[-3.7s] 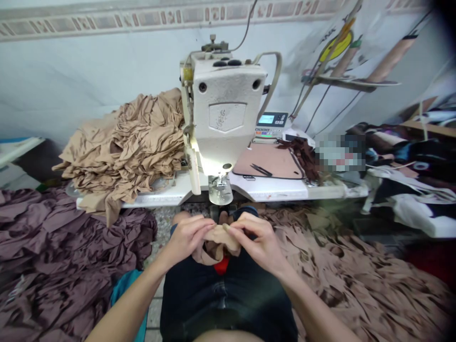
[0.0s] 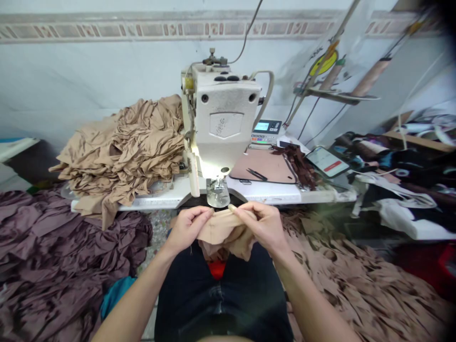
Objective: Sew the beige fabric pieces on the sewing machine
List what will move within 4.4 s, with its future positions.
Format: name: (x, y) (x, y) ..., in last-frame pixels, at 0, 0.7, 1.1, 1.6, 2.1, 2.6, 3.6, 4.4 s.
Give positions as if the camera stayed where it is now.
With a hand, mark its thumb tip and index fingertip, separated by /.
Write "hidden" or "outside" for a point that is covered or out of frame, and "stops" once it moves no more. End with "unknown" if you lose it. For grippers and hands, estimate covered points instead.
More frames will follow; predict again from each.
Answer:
beige fabric piece: (224, 234) (223, 211) (220, 212) (233, 223) (291, 255) hidden hidden hidden
beige fabric piece: hidden hidden hidden (130, 153) (107, 134) (198, 249) (212, 259) (219, 226)
left hand: (210, 211)/(216, 216) (212, 188)/(204, 190) (203, 188)/(202, 191) (130, 165)/(130, 156) (79, 116)/(76, 117) (200, 224)/(200, 221) (219, 246)/(213, 251) (212, 205)/(211, 212)
right hand: (235, 208)/(236, 215) (235, 189)/(236, 196) (240, 206)/(242, 219) (255, 219)/(259, 232) (291, 214)/(293, 214) (191, 265)/(196, 248) (220, 249)/(217, 257) (230, 204)/(232, 212)

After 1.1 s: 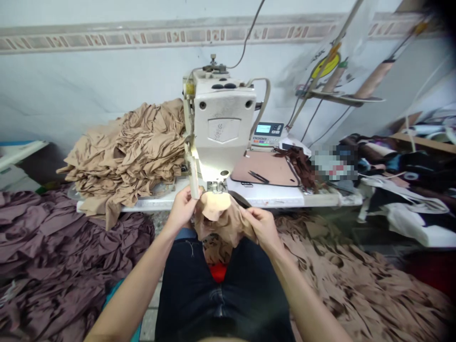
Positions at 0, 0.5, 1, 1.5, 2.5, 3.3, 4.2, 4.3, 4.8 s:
beige fabric piece: (221, 215) (233, 226) (293, 261) hidden hidden hidden hidden hidden hidden
beige fabric piece: hidden (134, 157) (113, 138) (198, 252) (212, 262) (219, 229) (222, 212) (221, 214) (208, 216)
left hand: (204, 191)/(203, 194) (134, 168)/(134, 159) (87, 122)/(85, 122) (201, 226)/(200, 224) (219, 249)/(214, 254) (212, 208)/(212, 215) (213, 189)/(205, 190) (207, 192)/(202, 194) (195, 206)/(193, 215)
right hand: (240, 209)/(243, 222) (256, 223)/(260, 236) (292, 218)/(295, 218) (191, 268)/(196, 251) (220, 253)/(217, 260) (230, 207)/(233, 215) (236, 193)/(238, 201) (237, 198)/(239, 208) (226, 220)/(218, 224)

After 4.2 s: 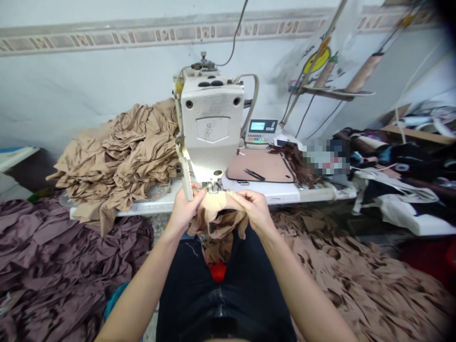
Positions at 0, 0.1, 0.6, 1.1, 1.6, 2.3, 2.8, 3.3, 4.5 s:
beige fabric piece: (218, 213) (217, 214) (204, 217) (216, 260) (223, 274) (218, 243) (218, 222) (221, 214) (283, 255)
left hand: (208, 190)/(200, 190) (202, 193)/(197, 195) (191, 207)/(189, 217) (204, 236)/(203, 237) (217, 254)/(213, 263) (206, 222)/(212, 224) (209, 199)/(200, 201) (208, 190)/(202, 191) (130, 170)/(126, 169)
right hand: (231, 193)/(234, 200) (233, 198)/(235, 207) (222, 220)/(215, 225) (211, 259)/(229, 268) (220, 262)/(219, 253) (221, 220)/(222, 226) (224, 198)/(228, 204) (226, 192)/(229, 199) (291, 216)/(296, 221)

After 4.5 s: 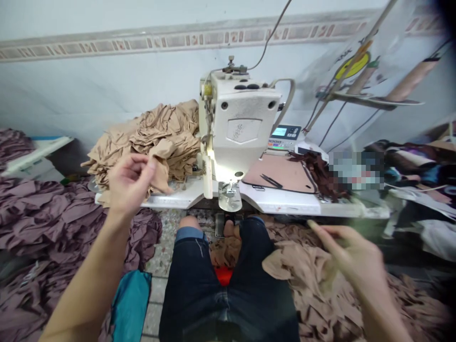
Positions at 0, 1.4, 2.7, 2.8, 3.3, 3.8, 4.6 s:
beige fabric piece: (160, 166) (224, 251) (235, 214) (234, 216) (213, 216) (233, 247) (231, 255)
left hand: (157, 162)/(153, 161) (218, 233)/(224, 236) (226, 188)/(219, 183) (225, 188)/(218, 184) (200, 204)/(197, 207) (223, 247)/(217, 251) (221, 236)/(222, 230)
right hand: (312, 226)/(316, 232) (237, 234)/(234, 243) (246, 192)/(246, 201) (246, 193)/(246, 203) (237, 225)/(228, 233) (238, 237)/(241, 248) (242, 236)/(247, 245)

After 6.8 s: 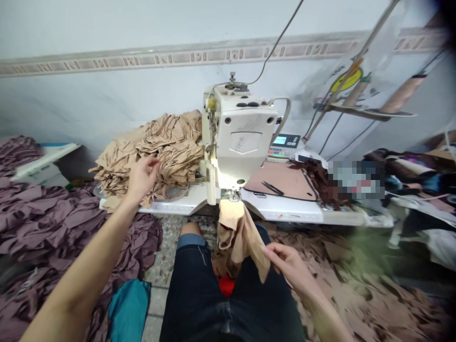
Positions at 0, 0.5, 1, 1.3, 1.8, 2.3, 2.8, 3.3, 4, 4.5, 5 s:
beige fabric piece: (241, 234) (327, 294) hidden hidden hidden hidden hidden hidden hidden hidden hidden
beige fabric piece: hidden (140, 144) (173, 189) (210, 289) (221, 272) (231, 264) (232, 239) (236, 222) (233, 225) (219, 222) (239, 267)
left hand: (158, 165)/(160, 163) (140, 137)/(138, 144) (177, 180)/(172, 181) (223, 266)/(215, 261) (221, 265)/(219, 268) (222, 247)/(227, 245) (223, 220)/(226, 226) (227, 202)/(219, 201) (220, 199)/(214, 200) (205, 208)/(205, 209) (226, 244)/(222, 247)
right hand: (261, 248)/(266, 262) (335, 253)/(336, 251) (243, 257)/(249, 272) (215, 265)/(211, 260) (236, 276)/(236, 269) (240, 246)/(242, 259) (245, 217)/(246, 225) (249, 203)/(251, 214) (251, 208)/(250, 211) (211, 231)/(209, 225) (234, 268)/(243, 278)

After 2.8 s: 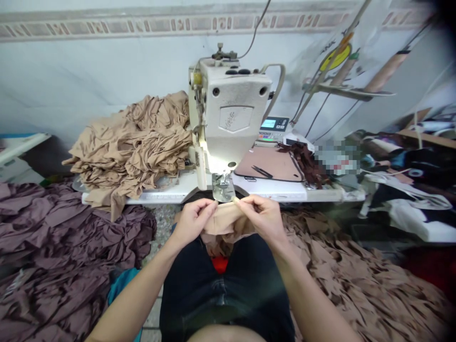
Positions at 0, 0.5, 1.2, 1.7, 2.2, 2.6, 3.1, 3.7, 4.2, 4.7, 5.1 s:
beige fabric piece: (224, 222) (227, 206) (225, 209) (211, 207) (231, 248) (234, 259) (223, 230) (231, 221) (228, 225) (230, 210) (230, 207)
left hand: (215, 205)/(217, 211) (218, 187)/(210, 187) (211, 184)/(205, 186) (195, 194)/(196, 196) (219, 227)/(215, 231) (229, 244)/(223, 252) (213, 213)/(218, 215) (218, 200)/(213, 196) (214, 203)/(216, 206) (217, 185)/(209, 186) (216, 181)/(210, 185)
right hand: (236, 200)/(237, 208) (239, 187)/(242, 198) (242, 191)/(241, 194) (203, 217)/(201, 212) (227, 249)/(236, 257) (236, 245)/(238, 251) (240, 213)/(237, 218) (242, 199)/(241, 205) (244, 199)/(242, 204) (245, 186)/(244, 193) (246, 194)/(245, 203)

